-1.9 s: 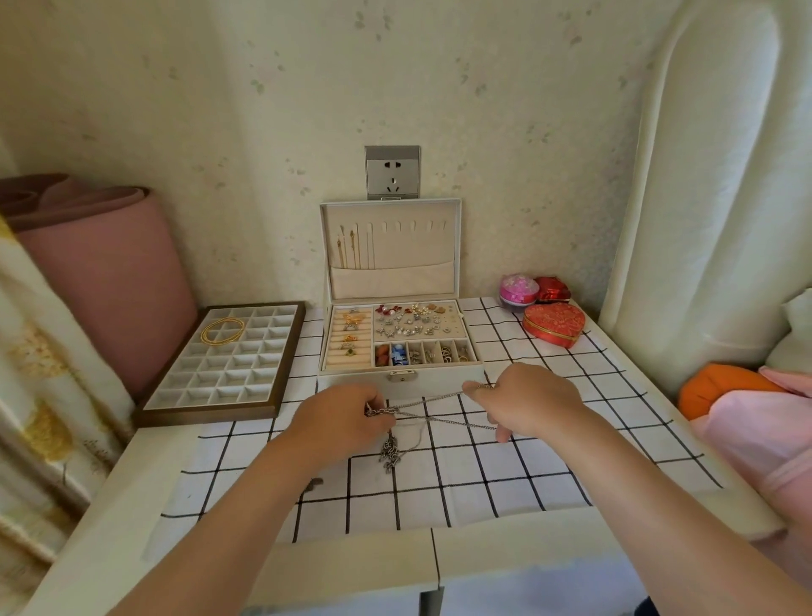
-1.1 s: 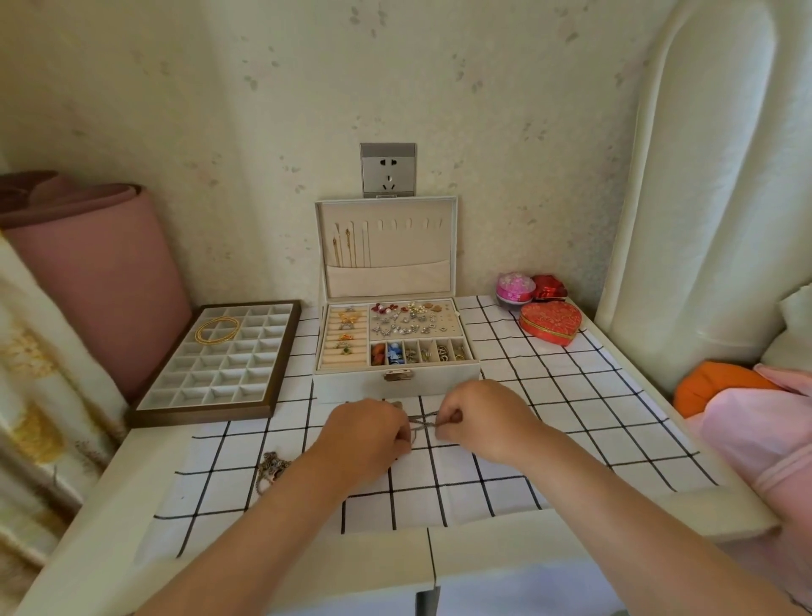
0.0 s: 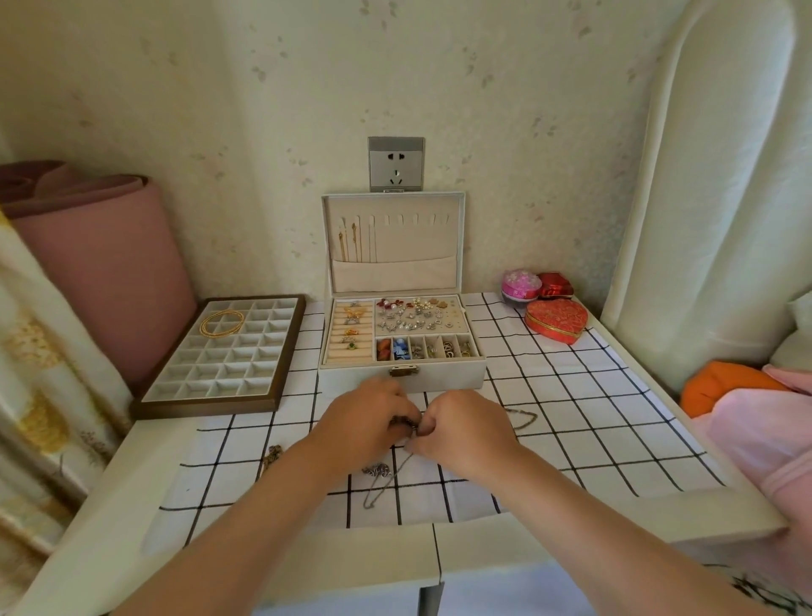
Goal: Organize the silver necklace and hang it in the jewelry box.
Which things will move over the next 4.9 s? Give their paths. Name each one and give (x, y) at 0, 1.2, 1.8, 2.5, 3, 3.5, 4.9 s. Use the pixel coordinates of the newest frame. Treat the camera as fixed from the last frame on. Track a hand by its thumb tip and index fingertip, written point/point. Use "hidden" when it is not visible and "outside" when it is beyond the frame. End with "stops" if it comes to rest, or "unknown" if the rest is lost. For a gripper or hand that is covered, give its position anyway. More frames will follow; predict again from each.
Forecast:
thin silver necklace: (518, 418) (440, 428) (427, 424) (417, 392) (418, 399) (408, 386) (415, 377)
silver chain necklace with black heart pendant: (384, 466) (404, 455) (403, 452) (387, 428) (391, 427) (387, 435) (394, 430)
left hand: (413, 428)/(429, 423) (417, 426)/(422, 419) (416, 437)/(428, 406) (402, 383)/(399, 400) (397, 371)/(402, 390) (389, 354)/(392, 381) (393, 355)/(396, 372)
right hand: (404, 439)/(417, 444) (457, 417)/(446, 417) (427, 413)/(426, 422) (431, 379)/(423, 378) (420, 386)/(429, 405) (410, 392)/(414, 398) (420, 376)/(424, 374)

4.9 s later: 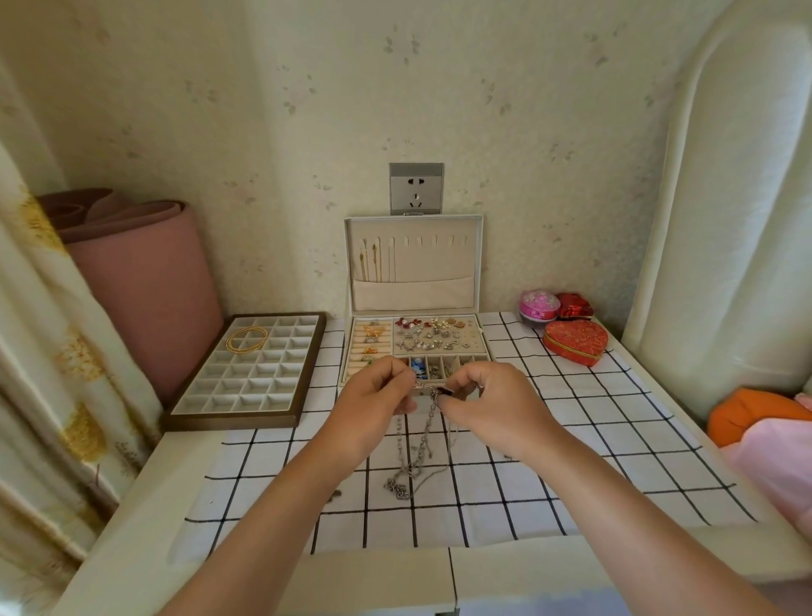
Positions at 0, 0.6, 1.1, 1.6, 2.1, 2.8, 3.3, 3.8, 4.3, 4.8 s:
thin silver necklace: (433, 398) (457, 407) (452, 395) (441, 413) (440, 450) (443, 450) (455, 447) (465, 444) (465, 436) (473, 472)
silver chain necklace with black heart pendant: (411, 451) (414, 455) (412, 449) (419, 452) (421, 437) (383, 395) (392, 441) (429, 444) (396, 471) (405, 477)
left hand: (411, 376)/(414, 393) (433, 393)/(446, 387) (397, 386)/(407, 398) (421, 378)/(409, 399) (406, 357)/(419, 380) (325, 328)/(341, 341) (399, 384)/(395, 419) (425, 434)/(420, 453) (417, 402)/(422, 415) (411, 445)/(416, 466)
right hand: (437, 396)/(441, 396) (456, 363)/(446, 385) (459, 376)/(457, 391) (452, 430)/(448, 421) (423, 477)/(421, 410) (438, 524)/(444, 476) (466, 493)/(468, 451) (483, 476)/(496, 462) (472, 470)/(493, 450) (497, 492)/(499, 449)

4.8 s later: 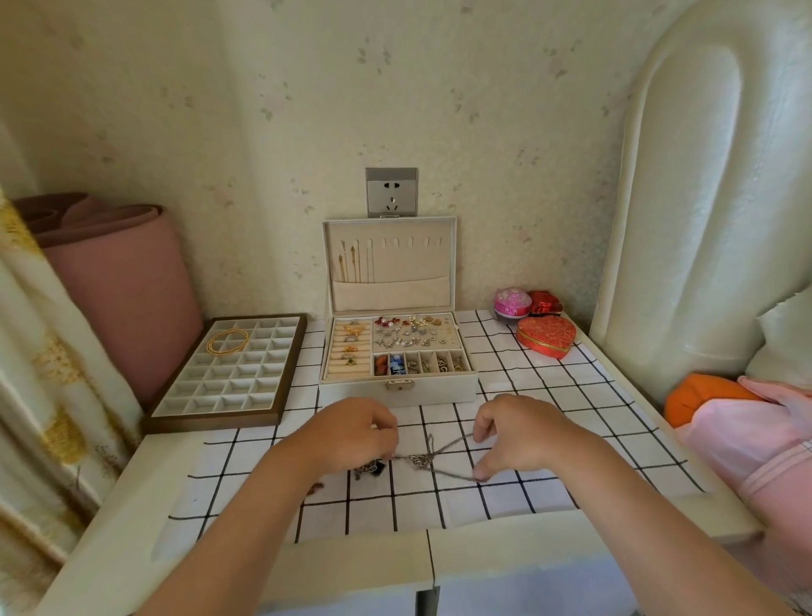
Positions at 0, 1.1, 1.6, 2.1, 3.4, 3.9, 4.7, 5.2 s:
thin silver necklace: (449, 460) (441, 410) (467, 417) (450, 401) (444, 403) (433, 407) (442, 432) (430, 443)
silver chain necklace with black heart pendant: (383, 464) (371, 460) (353, 455) (330, 440) (330, 440) (330, 440) (397, 446) (378, 452)
left hand: (390, 436)/(395, 456) (389, 389)/(397, 396) (356, 395)/(349, 415) (430, 412)/(446, 401) (435, 397)/(435, 402) (420, 402)/(422, 411) (385, 394)/(405, 398) (392, 399)/(396, 405)
right hand: (472, 477)/(474, 437) (451, 389)/(444, 400) (469, 386)/(464, 397) (450, 376)/(437, 383) (445, 383)/(437, 391) (437, 394)/(430, 403) (469, 446)/(468, 449) (406, 412)/(399, 422)

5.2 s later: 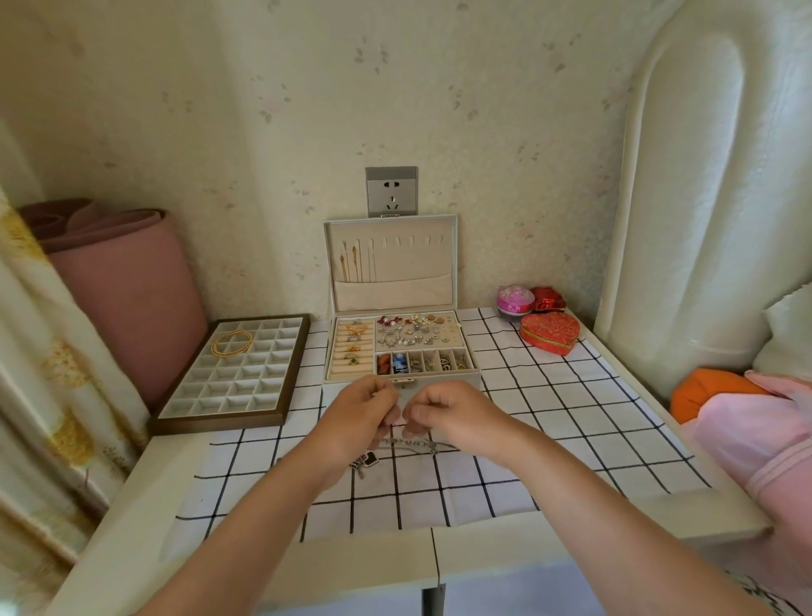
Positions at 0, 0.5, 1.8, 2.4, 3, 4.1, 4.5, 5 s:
thin silver necklace: (433, 441) (408, 443) (382, 430) (412, 444) (464, 443) (462, 405) (450, 459) (402, 395)
silver chain necklace with black heart pendant: (381, 451) (354, 452) (364, 454) (346, 396) (373, 456) stops
left hand: (394, 398)/(398, 404) (336, 403)/(335, 396) (352, 442)/(354, 432) (324, 365)/(333, 363) (371, 393)/(377, 395) (432, 421)/(435, 389) (445, 399)/(450, 392) (388, 297)/(395, 309)
right hand: (409, 410)/(402, 421) (393, 396)/(385, 404) (386, 439)/(389, 429) (420, 439)/(420, 445) (508, 428)/(502, 416) (451, 396)/(448, 406) (426, 379)/(418, 381) (402, 303)/(403, 315)

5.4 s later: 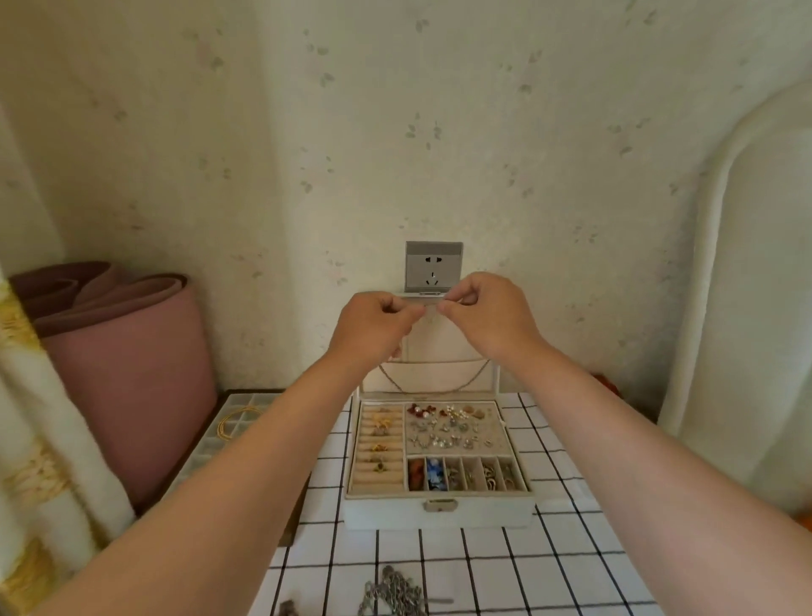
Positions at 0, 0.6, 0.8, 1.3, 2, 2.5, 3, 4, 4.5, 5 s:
thin silver necklace: (431, 389) (422, 390) (422, 361) (422, 356) (431, 345) (421, 336) stops
silver chain necklace with black heart pendant: (395, 593) (395, 593) (395, 593) (395, 593) (395, 593) (395, 593) (395, 593) (395, 593) (412, 589) (409, 596)
left hand: (422, 303)/(416, 319) (413, 318)/(410, 336) (415, 332)/(412, 351) (403, 357)/(429, 352) (447, 366)/(453, 365) (431, 349)/(437, 353) (416, 365)/(409, 359) (385, 471)/(395, 465) outside/(410, 600) (420, 593)/(422, 571)
right hand: (437, 300)/(444, 300) (433, 316)/(434, 322) (430, 333)/(430, 339) (414, 363)/(412, 365) (436, 342)/(435, 352) (426, 369)/(429, 381) (422, 332)/(418, 335) (406, 485)/(396, 490) (433, 609)/(426, 610) (451, 587)/(440, 570)

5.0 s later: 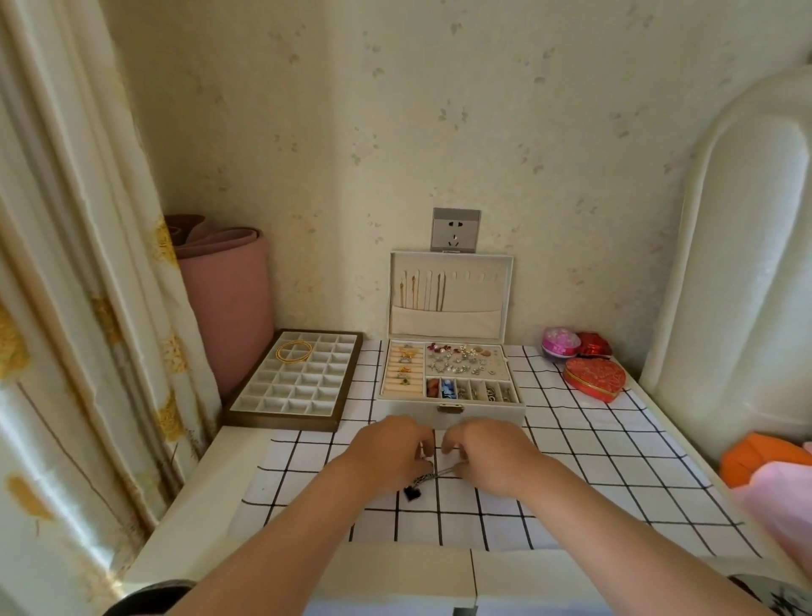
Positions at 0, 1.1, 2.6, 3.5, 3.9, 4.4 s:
silver chain necklace with black heart pendant: (422, 479) (444, 463) (545, 464) (563, 468) (563, 447) (557, 392)
left hand: (432, 458)/(434, 448) (473, 369)/(473, 386) (506, 320)/(529, 328) (557, 356)/(562, 359) (571, 317)/(571, 333) (514, 285)/(519, 295)
right hand: (455, 460)/(447, 452) (517, 349)/(532, 385) (579, 363)/(609, 395) (571, 360)/(581, 380) (605, 300)/(637, 324) (543, 284)/(542, 286)

